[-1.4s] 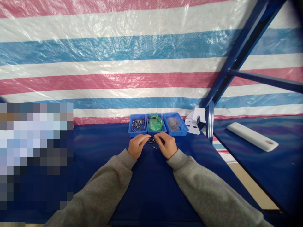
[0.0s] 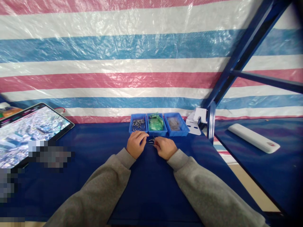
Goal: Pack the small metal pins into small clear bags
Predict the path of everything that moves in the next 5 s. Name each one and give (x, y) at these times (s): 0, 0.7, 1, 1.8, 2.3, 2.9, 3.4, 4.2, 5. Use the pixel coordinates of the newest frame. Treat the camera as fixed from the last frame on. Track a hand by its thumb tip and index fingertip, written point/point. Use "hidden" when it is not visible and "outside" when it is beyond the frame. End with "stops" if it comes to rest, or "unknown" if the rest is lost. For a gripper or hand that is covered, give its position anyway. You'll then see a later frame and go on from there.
left hand: (147, 138)/(150, 137) (149, 140)/(149, 140) (147, 138)/(147, 138) (149, 139)/(147, 136) (148, 139)/(149, 138) (146, 138)/(145, 141) (146, 137)/(148, 136) (149, 140)/(153, 140) (148, 140)/(152, 140)
right hand: (156, 146)/(156, 146) (155, 140)/(153, 140) (155, 139)/(153, 139) (154, 141)/(151, 139) (156, 138)/(153, 140) (155, 138)/(154, 141) (155, 138)/(155, 141) (156, 144)/(158, 142) (159, 141)/(160, 141)

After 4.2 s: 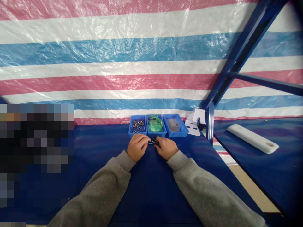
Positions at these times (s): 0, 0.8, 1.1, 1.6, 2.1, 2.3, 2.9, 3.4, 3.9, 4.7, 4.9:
left hand: (148, 142)/(152, 141) (147, 142)/(151, 142) (147, 140)/(150, 138) (148, 141)/(149, 141) (147, 141)/(149, 140) (146, 140)/(147, 141) (147, 140)/(148, 141) (147, 140)/(151, 138) (148, 141)/(149, 136) (147, 140)/(148, 140) (149, 141)/(152, 139)
right hand: (156, 145)/(157, 143) (158, 142)/(159, 142) (157, 138)/(158, 140) (155, 139)/(153, 140) (153, 141)/(152, 143) (154, 139)/(153, 140) (155, 139)/(154, 140) (156, 138)/(154, 140) (152, 142)/(150, 143) (155, 139)/(153, 141) (156, 138)/(154, 140)

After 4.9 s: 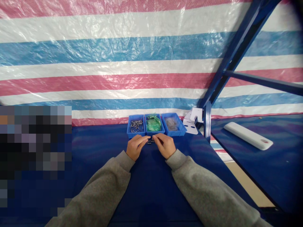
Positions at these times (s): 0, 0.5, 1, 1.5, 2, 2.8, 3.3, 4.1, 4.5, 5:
left hand: (147, 141)/(150, 138) (147, 142)/(146, 136) (144, 138)/(143, 139) (147, 140)/(148, 139) (136, 120)/(139, 116) (148, 143)/(149, 142) (148, 140)/(148, 140) stops
right hand: (155, 138)/(152, 140) (151, 143)/(148, 144) (153, 139)/(151, 142) (154, 138)/(152, 140) (158, 135)/(157, 138) (153, 143)/(152, 144) (153, 140)/(152, 140) (155, 138)/(152, 136) (153, 140)/(150, 139) (153, 139)/(154, 146)

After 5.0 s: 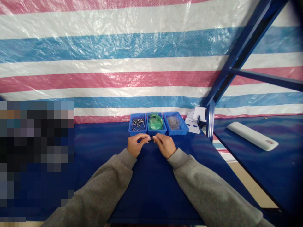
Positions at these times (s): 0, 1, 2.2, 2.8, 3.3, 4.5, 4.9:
left hand: (149, 139)/(149, 137) (142, 122)/(145, 119) (147, 139)/(150, 139) stops
right hand: (154, 137)/(155, 144) (158, 138)/(160, 140) (158, 138)/(159, 139) (154, 139)/(152, 140) stops

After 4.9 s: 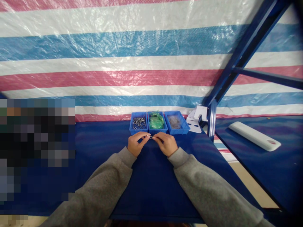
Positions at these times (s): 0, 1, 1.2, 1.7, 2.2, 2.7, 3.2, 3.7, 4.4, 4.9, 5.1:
left hand: (149, 138)/(151, 136) (148, 137)/(149, 135) (147, 136)/(150, 136) (149, 137)/(149, 134) (146, 135)/(146, 136) (147, 137)/(148, 137) (137, 117)/(138, 111) (148, 135)/(151, 135) (150, 137)/(151, 137) stops

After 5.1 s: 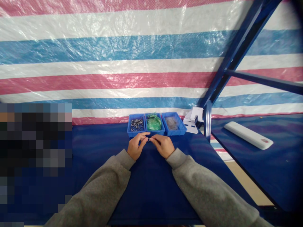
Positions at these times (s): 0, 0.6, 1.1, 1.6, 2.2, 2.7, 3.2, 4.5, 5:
left hand: (146, 139)/(147, 141) (148, 140)/(149, 141) (147, 139)/(148, 136) (146, 138)/(146, 138) (146, 136)/(148, 133) (144, 133)/(149, 129) (147, 141)/(149, 139) (147, 139)/(147, 138) (145, 138)/(145, 136)

